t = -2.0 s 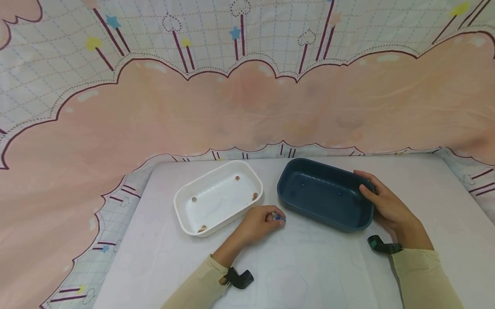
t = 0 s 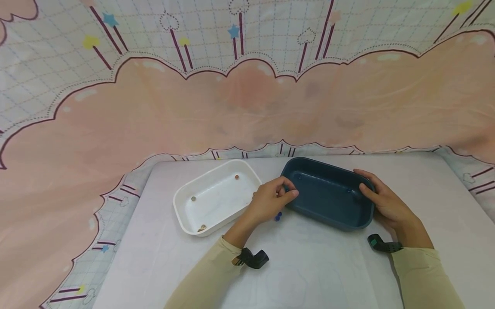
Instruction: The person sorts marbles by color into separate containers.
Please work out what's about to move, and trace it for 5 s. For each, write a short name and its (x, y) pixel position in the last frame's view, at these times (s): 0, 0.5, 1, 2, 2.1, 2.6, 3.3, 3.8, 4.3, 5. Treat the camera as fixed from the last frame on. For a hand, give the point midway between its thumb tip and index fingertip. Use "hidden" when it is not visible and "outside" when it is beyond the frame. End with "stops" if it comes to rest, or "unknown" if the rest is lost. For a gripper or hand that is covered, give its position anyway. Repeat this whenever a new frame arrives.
blue marble: (296, 190) (298, 183) (299, 174) stops
left hand: (291, 191) (294, 186) (293, 183) (281, 190) (280, 193) (278, 207) (277, 214) stops

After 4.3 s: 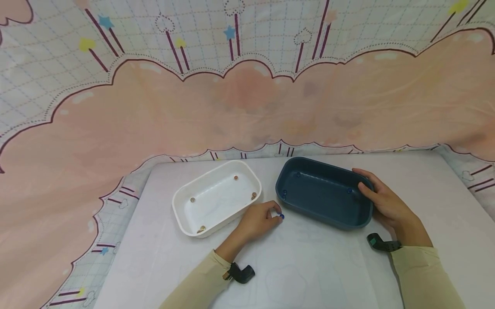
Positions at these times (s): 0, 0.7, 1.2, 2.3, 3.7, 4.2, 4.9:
blue marble: (282, 216) (282, 216) (279, 213) (275, 204) (296, 176) stops
left hand: (276, 215) (278, 217) (277, 217) (280, 207) (292, 185) stops

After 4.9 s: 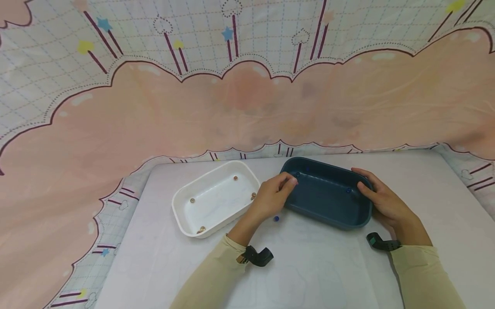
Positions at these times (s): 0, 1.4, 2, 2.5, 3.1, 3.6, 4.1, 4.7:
blue marble: (295, 176) (304, 186) stops
left hand: (291, 182) (274, 199) (275, 213) (275, 217) stops

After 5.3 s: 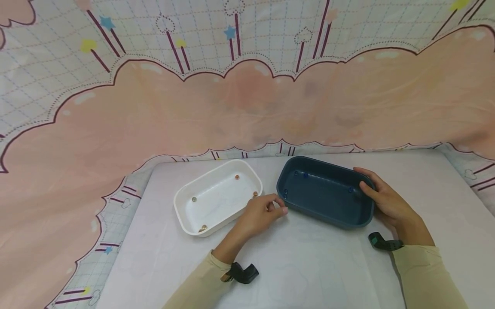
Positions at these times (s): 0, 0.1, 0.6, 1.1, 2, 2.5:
blue marble: (284, 207) (286, 204) (295, 189) (298, 180) hidden hidden
left hand: (281, 209) (283, 206) (291, 192) (294, 182) (295, 179) (295, 178)

